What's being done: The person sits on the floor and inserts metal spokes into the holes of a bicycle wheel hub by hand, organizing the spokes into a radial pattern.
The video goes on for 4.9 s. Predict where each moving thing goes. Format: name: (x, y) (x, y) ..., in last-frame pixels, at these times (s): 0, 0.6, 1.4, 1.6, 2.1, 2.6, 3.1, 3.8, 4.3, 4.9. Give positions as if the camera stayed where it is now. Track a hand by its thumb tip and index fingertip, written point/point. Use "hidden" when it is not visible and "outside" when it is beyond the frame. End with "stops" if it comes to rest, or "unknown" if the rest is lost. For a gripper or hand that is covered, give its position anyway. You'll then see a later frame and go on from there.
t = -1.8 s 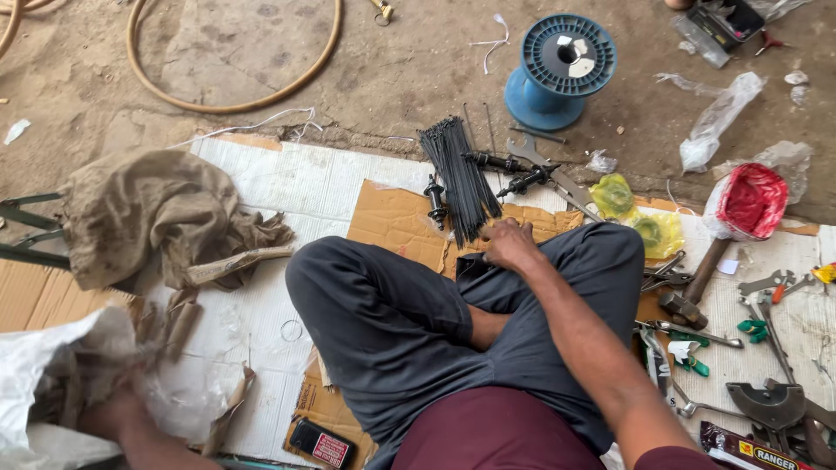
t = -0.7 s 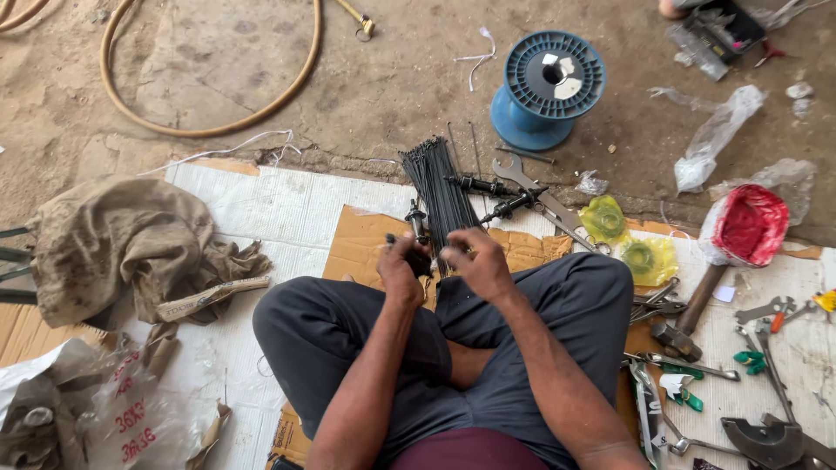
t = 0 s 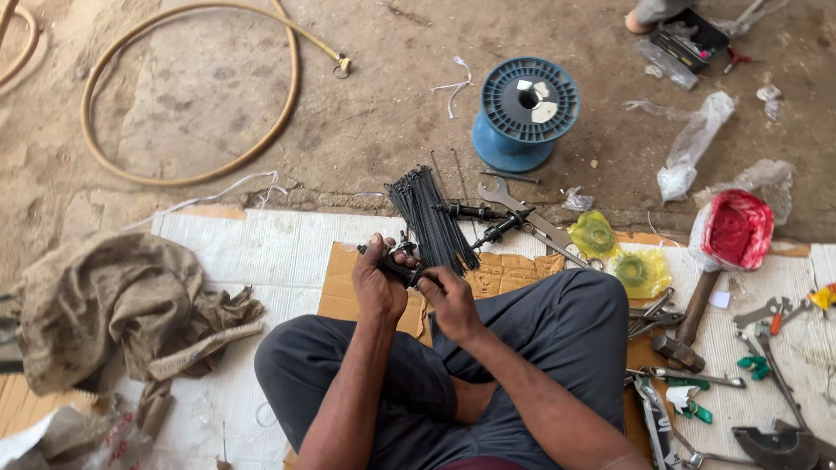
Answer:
black bicycle wheel hub: (397, 269) (364, 249) (373, 239) (367, 236) (365, 225) (353, 217) (359, 215) (367, 217) (383, 213) (379, 212)
black bicycle wheel hub: (406, 245) (406, 245) (406, 245) (406, 245) (406, 245) (406, 245) (397, 257) (575, 237) stops
black bicycle wheel hub: (468, 211) (468, 211) (468, 211) (468, 211) (479, 210) (566, 188) stops
black bicycle wheel hub: (502, 228) (502, 228) (508, 234) (522, 226) (496, 223) (544, 225) stops
handful of black metal spokes: hidden hidden hidden hidden hidden hidden hidden hidden (437, 208) (453, 214)
left hand: (373, 232)/(385, 238) (319, 218)/(341, 214) (343, 204)/(359, 209) (349, 204)/(361, 207) (383, 213)/(379, 223) (367, 205)/(357, 210) (376, 205)/(362, 209) (385, 208)/(371, 213) (400, 206)/(385, 212) (397, 201)/(381, 204)
right hand: (426, 272)/(424, 280) (443, 257)/(447, 256) (504, 254)/(488, 235) (519, 237)/(506, 221) (489, 235)/(496, 202) (482, 242)/(480, 220) (401, 277)/(398, 254) (467, 209)/(481, 192) (435, 212)/(455, 203) (451, 207)/(456, 213)

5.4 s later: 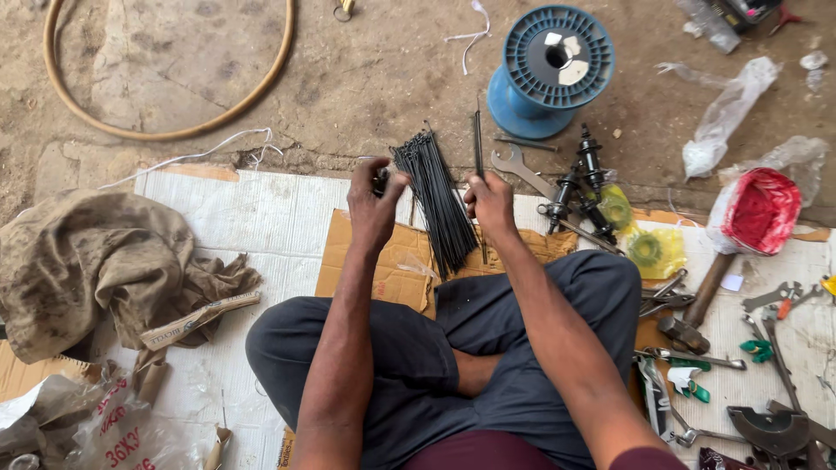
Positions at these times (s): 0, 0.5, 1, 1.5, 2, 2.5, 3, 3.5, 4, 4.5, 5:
black bicycle wheel hub: (380, 181) (364, 177) (428, 187) (410, 182) (411, 189) (401, 185) (409, 179) (407, 184) (434, 201) stops
handful of black metal spokes: (479, 176) (490, 205) (588, 232) (592, 238) (503, 223) (563, 189) (790, 151) (659, 239) (613, 225) (626, 257) (520, 231)
left hand: (399, 177)/(385, 173) (388, 174)/(367, 151) (453, 186)/(444, 174) (434, 179)/(433, 160) (437, 193)/(437, 168) (434, 184)/(427, 161) (413, 158)/(416, 146) (437, 178)/(424, 164) (453, 190)/(444, 170) (463, 196)/(452, 175) (459, 196)/(456, 178)
right hand: (473, 179)/(467, 185) (486, 225)/(494, 228) (574, 232)/(559, 217) (587, 220)/(571, 201) (495, 179)/(473, 176) (531, 223)/(529, 226) (767, 176)/(755, 185) (638, 263)/(637, 255) (572, 242)/(564, 231) (558, 240)/(541, 214) (494, 228)/(500, 223)

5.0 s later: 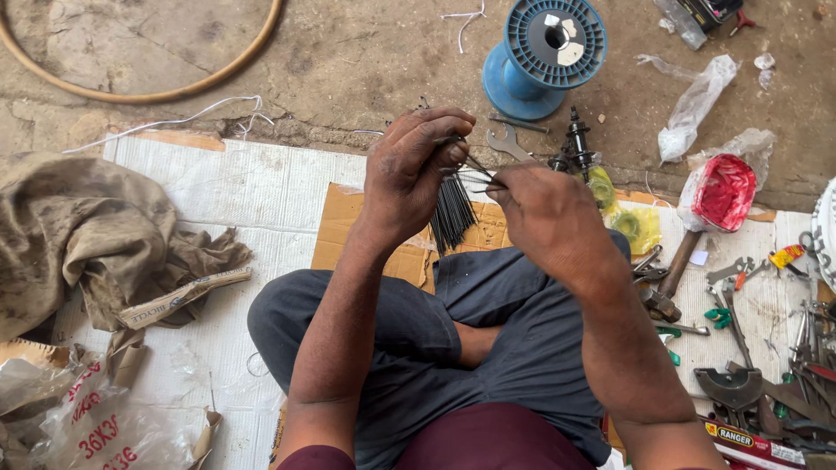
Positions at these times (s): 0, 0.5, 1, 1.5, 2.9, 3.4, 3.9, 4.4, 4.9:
black bicycle wheel hub: (444, 154) (448, 153) (446, 148) (442, 147) (426, 157) (421, 151) (425, 157) stops
handful of black metal spokes: (522, 191) (615, 187) (525, 170) (597, 186) (556, 163) (581, 191) (524, 176) (576, 185) (568, 182)
left hand: (470, 149)/(468, 131) (469, 147)/(466, 130) (463, 140)/(469, 123) (462, 142)/(467, 125) (463, 155)/(440, 157) (456, 148)/(442, 146) (462, 156)/(450, 153) (454, 145)/(453, 140) (457, 149)/(457, 145)
right hand: (498, 187)/(503, 184) (557, 170)/(538, 160) (505, 176)/(505, 176) (536, 167)/(519, 157) (490, 171)/(484, 165) (519, 180)/(501, 164) (469, 172)/(471, 173) (517, 176)/(500, 169) (494, 174)/(481, 172)

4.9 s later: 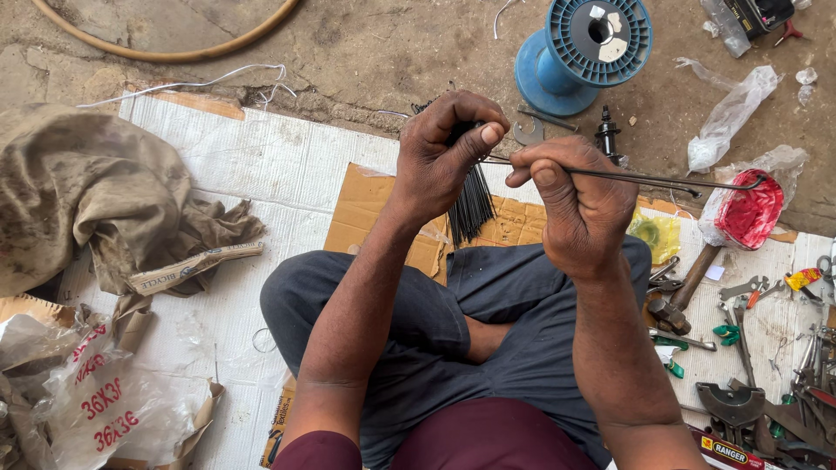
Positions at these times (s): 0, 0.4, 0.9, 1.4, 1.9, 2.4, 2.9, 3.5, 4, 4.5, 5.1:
black bicycle wheel hub: (466, 134) (471, 137) (476, 141) (473, 140) (450, 137) (431, 129) (416, 103) (421, 103) (467, 127) (475, 126) (466, 106)
handful of black metal spokes: (617, 176) (552, 156) (610, 152) (584, 166) hidden hidden hidden hidden hidden hidden hidden
handful of black metal spokes: hidden hidden hidden hidden hidden (455, 152) (479, 136) (532, 147) (546, 164) (633, 142) (658, 170)
left hand: (497, 131)/(496, 128) (496, 129)/(502, 125) (493, 127)/(503, 123) (493, 126)/(502, 123) (458, 111)/(454, 111) (451, 121)/(431, 108) (448, 95)/(440, 86) (449, 86)/(442, 76) (500, 115)/(496, 105) (507, 118)/(501, 107) (502, 106)/(493, 86)
right hand: (538, 162)/(521, 158) (503, 171)/(510, 166) (556, 145)/(541, 144) (526, 166)/(518, 159) (530, 139)/(523, 134) (451, 174)/(467, 157) (476, 153)/(485, 169) (521, 155)/(512, 163) (531, 165)/(526, 163) (585, 142)/(575, 140) (576, 145)/(562, 133)

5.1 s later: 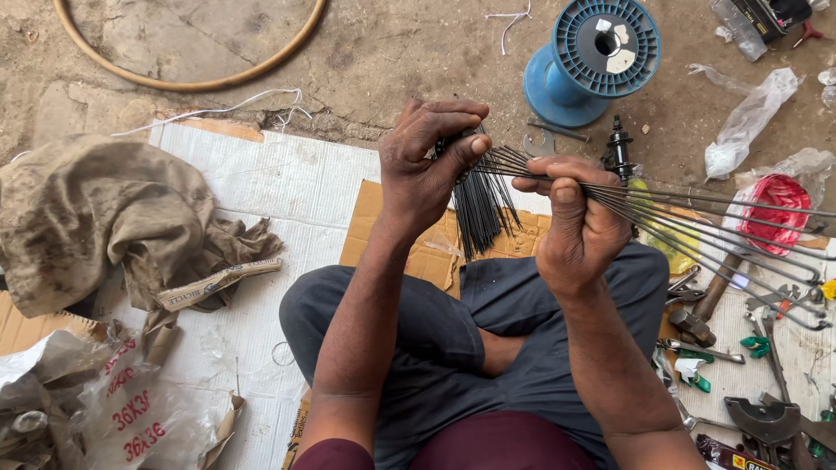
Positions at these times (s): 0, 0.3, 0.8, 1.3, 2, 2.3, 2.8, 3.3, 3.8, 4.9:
handful of black metal spokes: (647, 202) (612, 216) (613, 209) (612, 199) (633, 181) (610, 174) (641, 172) (628, 156) (538, 141) (640, 88)
right hand: (562, 181)/(549, 167) (530, 190)/(520, 177) (535, 182)/(524, 170) (540, 172)/(527, 161) (549, 158)/(539, 154) (535, 152)/(525, 156) (576, 149)/(555, 147) (565, 145)/(546, 147) (509, 130)/(511, 136) (579, 94)/(556, 113)

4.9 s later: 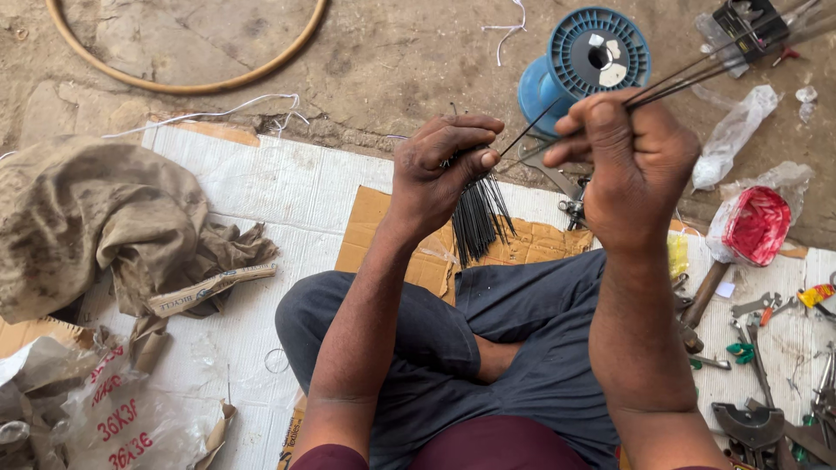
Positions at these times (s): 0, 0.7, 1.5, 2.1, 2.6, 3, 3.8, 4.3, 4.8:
black bicycle wheel hub: (458, 159) (466, 165) (471, 169) (473, 168) (452, 161) (433, 156) (420, 145) (457, 149) (466, 156)
handful of black metal spokes: (653, 94) (558, 103) (560, 112) (597, 82) hidden hidden hidden hidden hidden
handful of black metal spokes: hidden hidden hidden hidden hidden (470, 164) (484, 174) (545, 192) (659, 191)
left hand: (496, 156)/(490, 143) (497, 157)/(491, 143) (492, 153)/(490, 143) (489, 151)/(491, 141) (458, 138)/(468, 134) (461, 152)/(446, 141) (457, 141)/(451, 128) (493, 146)/(484, 129) (510, 155)/(503, 138)
right hand: (593, 98)/(569, 116) (526, 130)/(529, 141) (539, 104)/(526, 121) (571, 91)/(545, 94) (523, 130)/(523, 121) (475, 189)/(488, 171) (499, 195)/(503, 194) (542, 194)/(536, 197) (639, 188)/(612, 174)

